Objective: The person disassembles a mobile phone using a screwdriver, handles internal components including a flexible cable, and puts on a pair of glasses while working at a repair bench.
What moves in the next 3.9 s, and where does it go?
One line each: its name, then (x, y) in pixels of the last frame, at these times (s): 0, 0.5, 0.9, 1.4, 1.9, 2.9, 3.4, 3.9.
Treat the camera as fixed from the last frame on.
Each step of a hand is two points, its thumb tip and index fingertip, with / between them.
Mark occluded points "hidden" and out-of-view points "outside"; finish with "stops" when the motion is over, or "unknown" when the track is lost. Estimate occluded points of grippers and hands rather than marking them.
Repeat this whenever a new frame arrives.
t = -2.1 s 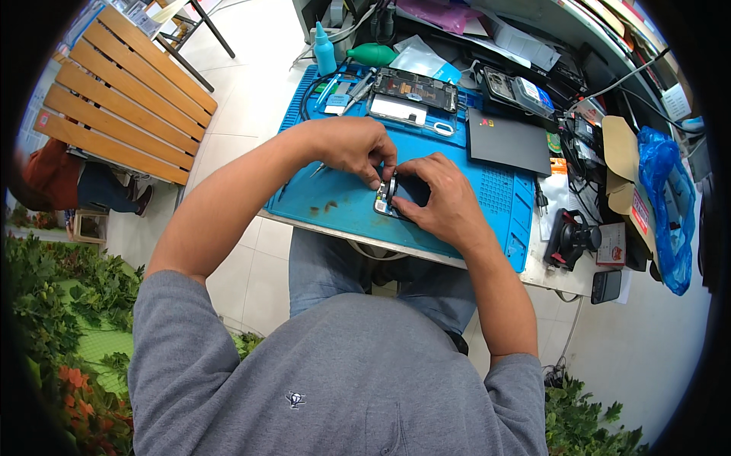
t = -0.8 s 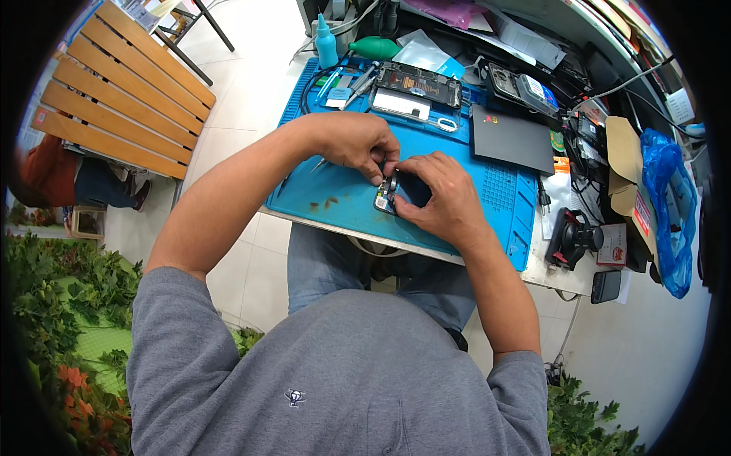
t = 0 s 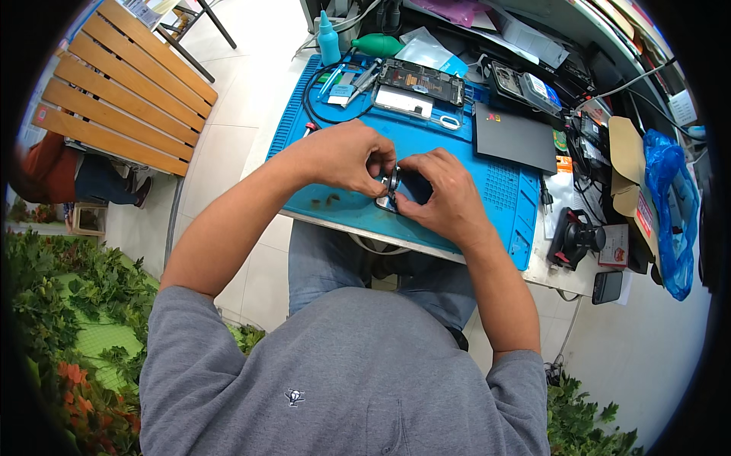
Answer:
small black phone component with flex cable: (393, 182) (394, 182) (391, 185) (390, 186) (394, 188) (395, 185) (394, 185) (398, 164)
left hand: (378, 193)/(381, 172) (377, 194)/(380, 177) (377, 190)/(385, 174) (376, 188)/(394, 150) (380, 189)/(386, 147) (381, 195)/(384, 157) (386, 197)/(392, 159) (383, 169)/(391, 142)
right hand: (399, 196)/(403, 171) (399, 197)/(403, 170) (399, 196)/(403, 171) (397, 197)/(403, 165) (403, 200)/(403, 161) (406, 192)/(400, 177) (405, 194)/(400, 178) (427, 149)/(411, 161)

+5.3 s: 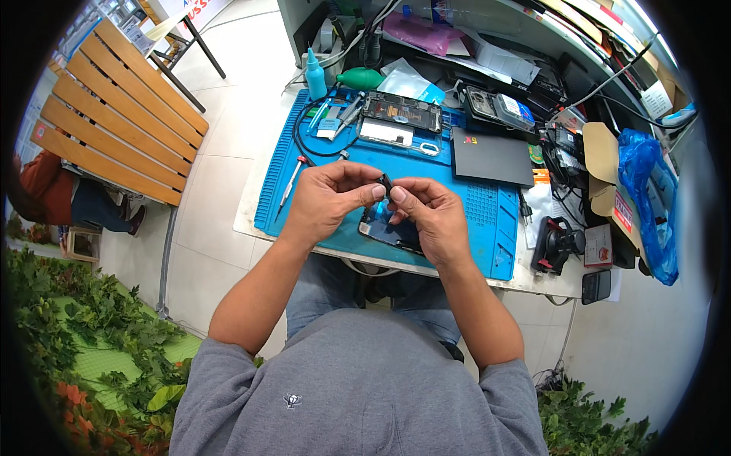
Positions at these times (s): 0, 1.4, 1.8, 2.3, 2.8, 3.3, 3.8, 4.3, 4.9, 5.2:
small black phone component with flex cable: (386, 186) (389, 194) (390, 199) (387, 195) (385, 197) (389, 195) (390, 190) (383, 190) (385, 203) (382, 198)
left hand: (380, 191)/(378, 176) (382, 189)/(378, 171) (381, 191)/(380, 175) (382, 192)/(377, 178) (376, 186)/(378, 180) (380, 192)/(379, 182) (388, 207)/(382, 173) (373, 190)/(370, 176) stops

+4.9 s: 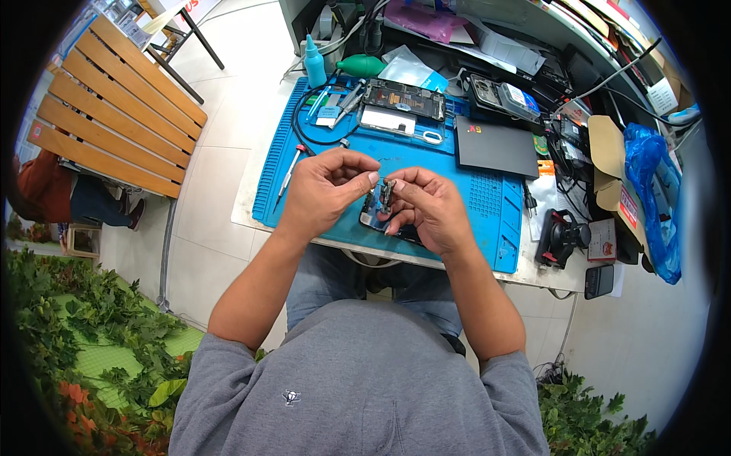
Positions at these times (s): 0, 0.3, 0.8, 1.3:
small black phone component with flex cable: (386, 193) (383, 187) (380, 170) (387, 172)
right hand: (397, 180)/(387, 181) (393, 185)/(380, 175) (387, 186)/(394, 171) (392, 189)/(401, 165)

